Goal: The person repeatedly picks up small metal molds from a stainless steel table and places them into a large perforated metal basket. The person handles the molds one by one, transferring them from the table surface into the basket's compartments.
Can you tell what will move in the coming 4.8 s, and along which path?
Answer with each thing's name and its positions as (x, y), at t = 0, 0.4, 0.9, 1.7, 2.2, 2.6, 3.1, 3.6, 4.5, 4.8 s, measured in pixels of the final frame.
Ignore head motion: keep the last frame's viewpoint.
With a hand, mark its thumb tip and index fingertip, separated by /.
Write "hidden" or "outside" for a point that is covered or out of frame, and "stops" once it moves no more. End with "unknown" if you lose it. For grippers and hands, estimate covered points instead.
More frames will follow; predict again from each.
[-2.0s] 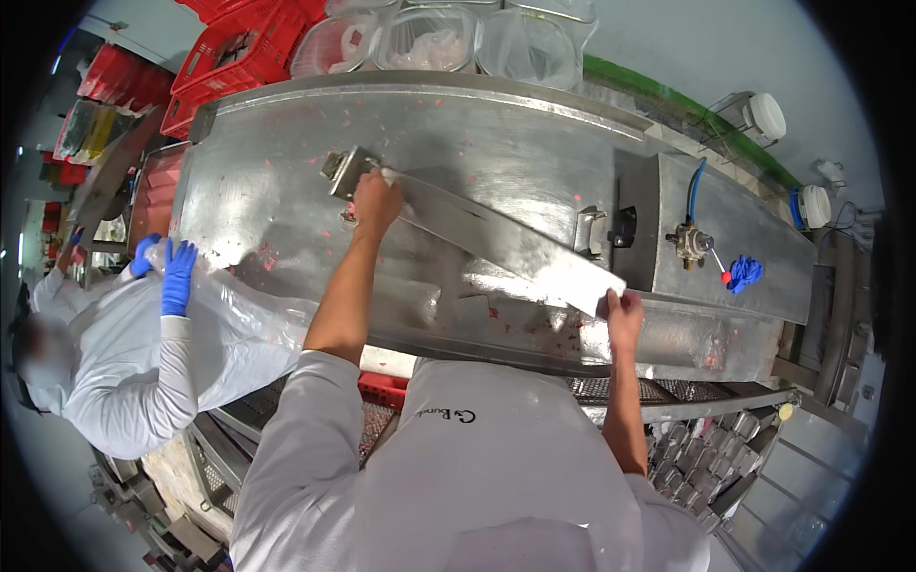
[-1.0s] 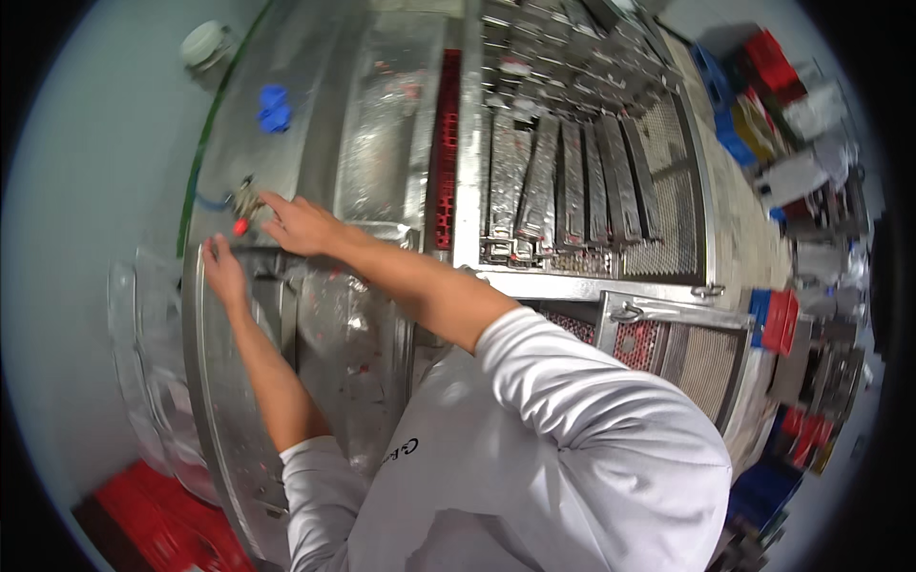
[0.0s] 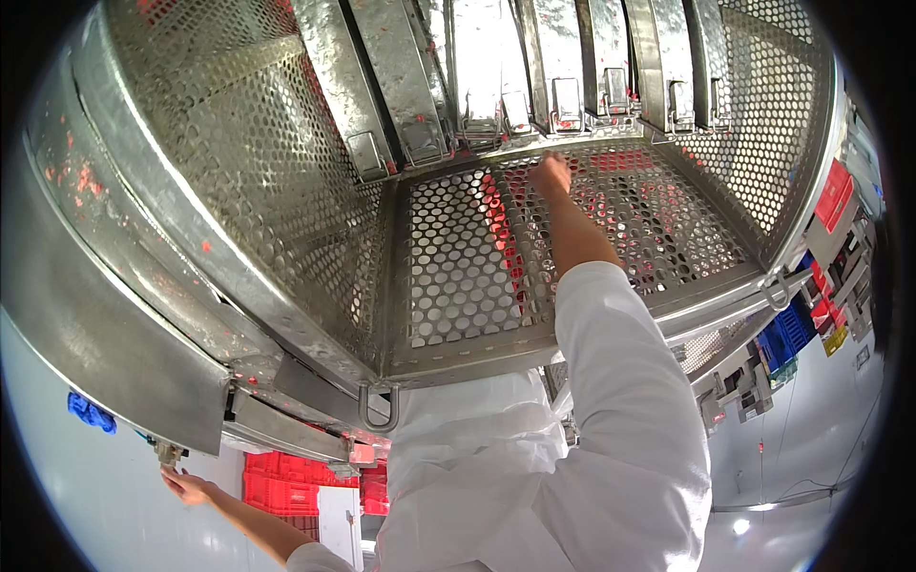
long steel mold: (286, 429) (286, 429) (286, 429) (286, 429) (286, 429) (286, 429) (286, 429) (286, 429) (322, 433) (331, 453)
long steel mold: (558, 57) (558, 57) (544, 43) (523, 86) (325, 543) (288, 537) (289, 444) (275, 445) (301, 430) (301, 430)
left hand: (162, 467)/(164, 468) (123, 460)/(127, 463) (125, 458)/(127, 461) (120, 462)/(120, 475) (390, 493)/(351, 485) (308, 482)/(306, 470) (324, 397)/(325, 378) (321, 432)/(325, 427) (344, 450)/(346, 442) (368, 509)/(365, 506)
right hand: (533, 170)/(553, 150) (549, 81)/(596, 71) (513, 27)/(582, 18) (541, 80)/(522, 81) (569, 217)/(503, 169) (266, 457)/(265, 419) (314, 417)/(271, 423) (321, 405)/(301, 394) (290, 429)/(272, 429) (293, 435)/(277, 443)

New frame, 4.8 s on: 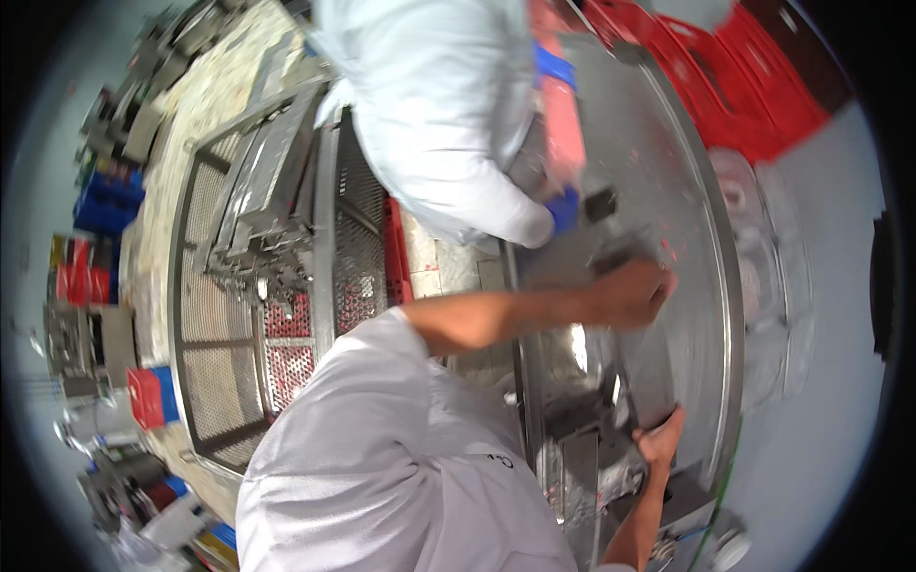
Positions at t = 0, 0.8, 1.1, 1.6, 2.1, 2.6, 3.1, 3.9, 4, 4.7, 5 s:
long steel mold: (641, 350) (216, 333) (158, 324) (190, 242) (218, 215) hidden hidden hidden hidden hidden hidden
long steel mold: (580, 493) hidden hidden hidden hidden hidden (569, 494) (586, 436) (596, 428) (649, 379) (646, 391)
left hand: (658, 292)/(658, 299) (206, 451)/(211, 446) (156, 377)/(159, 376) (169, 274)/(171, 278) (197, 256)/(201, 259) (267, 312)/(269, 306) (568, 399)/(581, 405) (673, 348)/(666, 358) (687, 324)/(682, 331) (684, 277)/(677, 260) (684, 350)/(698, 313)
right hand: (637, 429)/(676, 403) (210, 341)/(186, 338) (170, 277)/(157, 271) (324, 314)/(315, 296) (329, 326)/(325, 314) (313, 327)/(311, 312) (564, 516)/(569, 512) (575, 557)/(559, 551) (572, 549)/(559, 544) (662, 492)/(667, 501) (666, 532)/(661, 542)

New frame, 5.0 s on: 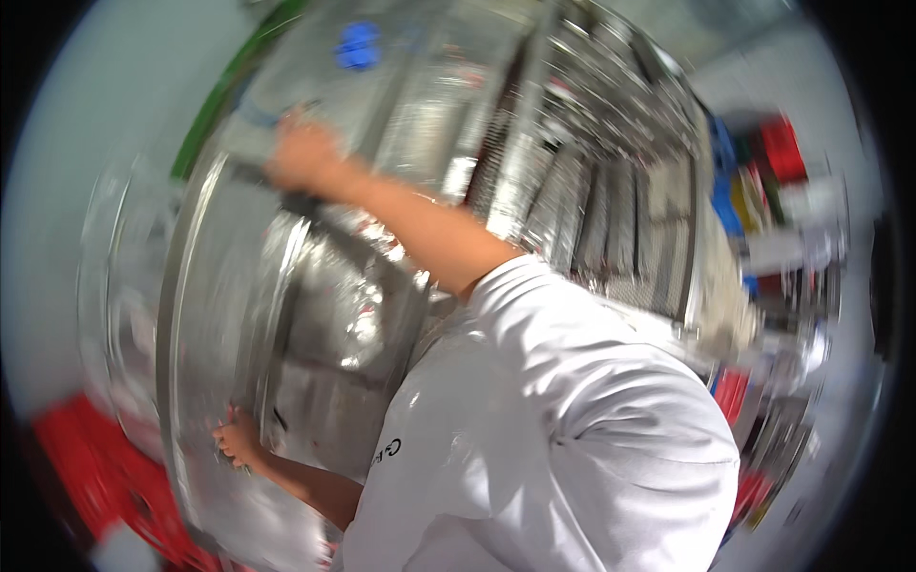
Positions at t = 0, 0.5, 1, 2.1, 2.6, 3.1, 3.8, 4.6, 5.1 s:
long steel mold: (272, 322) (266, 337) (266, 337) (266, 337) (266, 337) (266, 337) (266, 337) (264, 349) (395, 446)
long steel mold: hidden (567, 180) (552, 186) (560, 172) (404, 183) (398, 223) (392, 246) (392, 246) hidden
valve lever with red knob: (299, 103) (272, 120) hidden (284, 92) (313, 94) (313, 94) (313, 94) (313, 94) hidden
left hand: (232, 393)/(213, 412) (271, 126)/(231, 127) (218, 132)/(197, 134) (314, 73)/(278, 80) (397, 252)/(364, 239) (413, 298)/(402, 280) (270, 420)/(250, 420) (262, 412)/(234, 393) (446, 470)/(410, 491)
right hand: (285, 157)/(298, 128) (532, 227)/(537, 230) (537, 186)/(557, 203) (589, 184)/(572, 185) (387, 152)/(399, 166) (422, 267)/(367, 258) (336, 299)/(315, 297) (309, 276)/(264, 262) (337, 378)/(312, 407)

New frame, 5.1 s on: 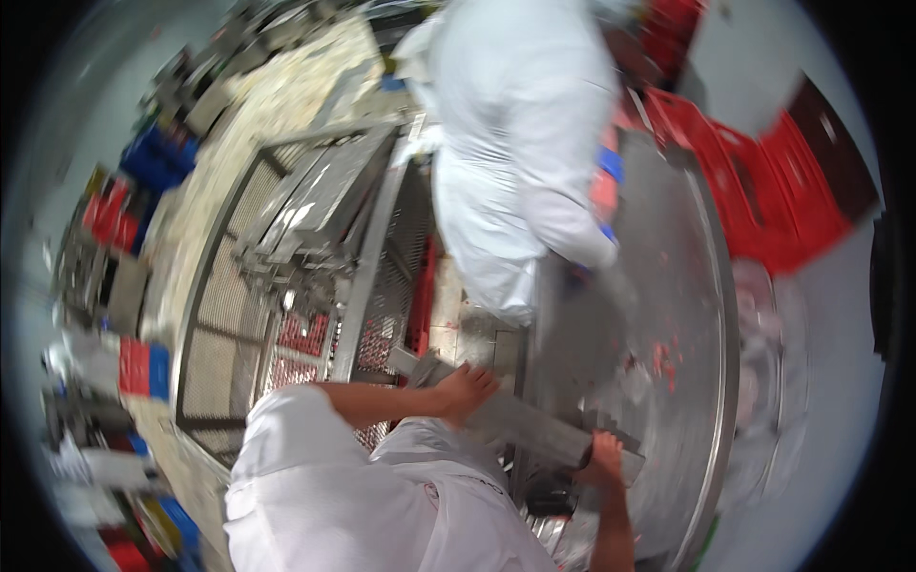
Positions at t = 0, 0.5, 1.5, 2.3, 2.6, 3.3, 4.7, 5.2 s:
long steel mold: (515, 418) (282, 351) (245, 209) (247, 206) (234, 209) (250, 216) hidden hidden
long steel mold: hidden hidden hidden hidden hidden hidden (515, 515) (546, 471)
left hand: (461, 415)/(497, 383) (249, 433)/(228, 405) (267, 305)/(264, 303) (226, 235)/(234, 238) (225, 248)/(204, 234) (293, 336)/(286, 337) (612, 476)/(600, 463) (656, 403)/(642, 398)
right hand: (575, 471)/(598, 434) (298, 344)/(267, 322) (351, 354)/(346, 325) (370, 305)/(402, 290) (373, 307)/(397, 285) (359, 307)/(392, 286) outside outside

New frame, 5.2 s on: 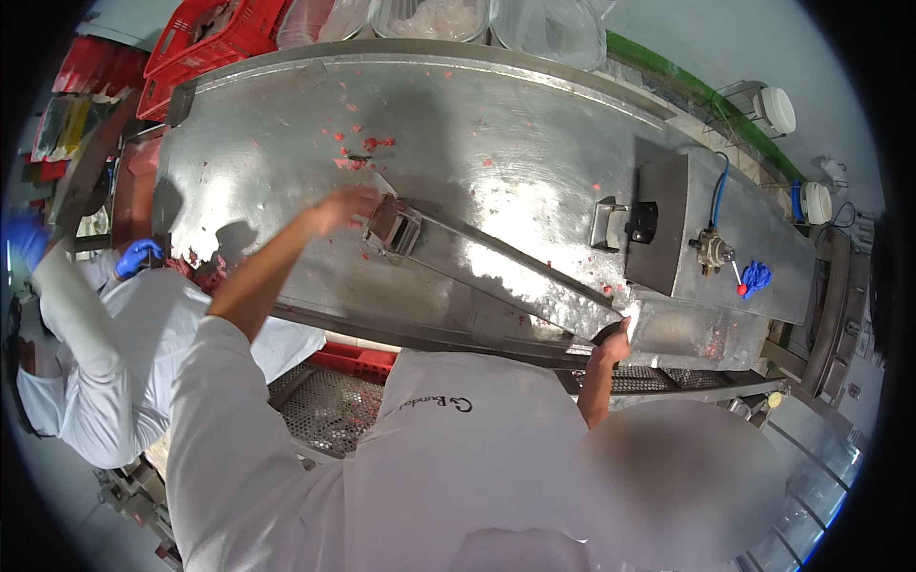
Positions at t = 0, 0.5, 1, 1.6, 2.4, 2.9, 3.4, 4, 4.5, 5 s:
long steel mold: (494, 272) (508, 223) (487, 201) (479, 203) stops
long steel mold: hidden hidden hidden (645, 416) (613, 382) (601, 418) (653, 411) (633, 329) (589, 317) (582, 302)
valve lever with red knob: (737, 277) (737, 277) (737, 281) (714, 231) (733, 228) (743, 226) (741, 249) (737, 276) stops
left hand: (385, 189)/(387, 196) (343, 164)/(357, 170) (351, 157)/(347, 152) (712, 242)/(711, 197) (738, 194)/(734, 161) (746, 250)/(750, 222) (744, 328)/(758, 294) (554, 332)/(564, 308) (415, 282)/(410, 296) (343, 180)/(303, 166)
right hand: (630, 316)/(615, 322) (666, 240)/(654, 255) (709, 231)/(734, 236) (618, 419)/(617, 424) (611, 371)/(603, 388) (599, 427)/(596, 423) (675, 424)/(673, 407) (582, 338)/(601, 296) (551, 334)/(541, 300) (551, 246)/(551, 228)

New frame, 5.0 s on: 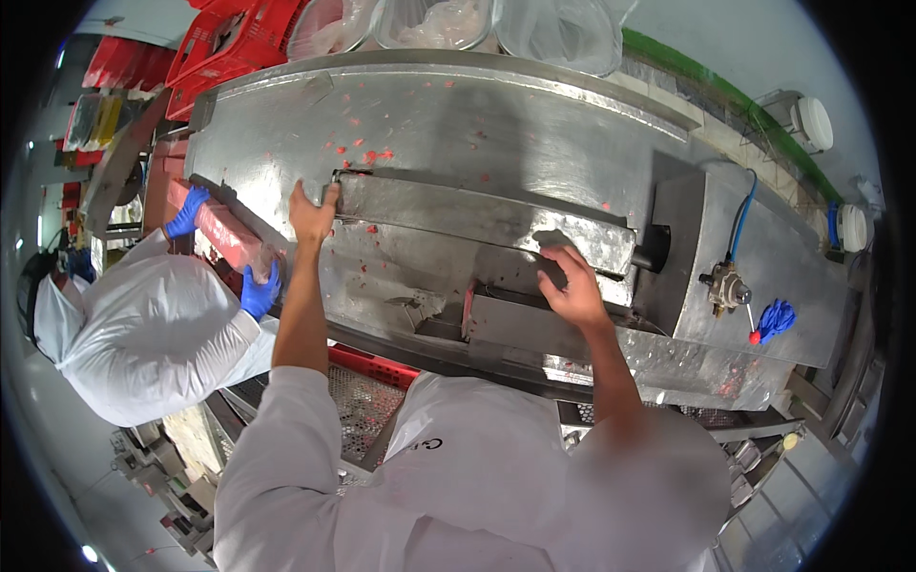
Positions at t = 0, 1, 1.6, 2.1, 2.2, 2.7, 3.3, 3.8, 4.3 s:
long steel mold: (484, 222) (333, 440) (306, 530) (259, 475) (257, 471) hidden hidden hidden hidden
long steel mold: (572, 343) (572, 343) (572, 343) (572, 343) (572, 343) (572, 343) (572, 343) (480, 274) (464, 217)
left hand: (344, 193)/(309, 176) (361, 489)/(330, 472) (361, 551)/(351, 560) (288, 493)/(284, 496) (282, 486)/(283, 490) (295, 437)/(294, 431) (438, 320)/(426, 318) (374, 180)/(362, 189) (343, 172)/(330, 171)
right hand: (543, 274)/(545, 253) (355, 410)/(323, 408) (302, 524)/(303, 537) (316, 485)/(301, 492) (321, 465)/(305, 468) (461, 422)/(459, 402) (659, 388)/(671, 390) (608, 345)/(609, 347) (622, 242)/(635, 246)

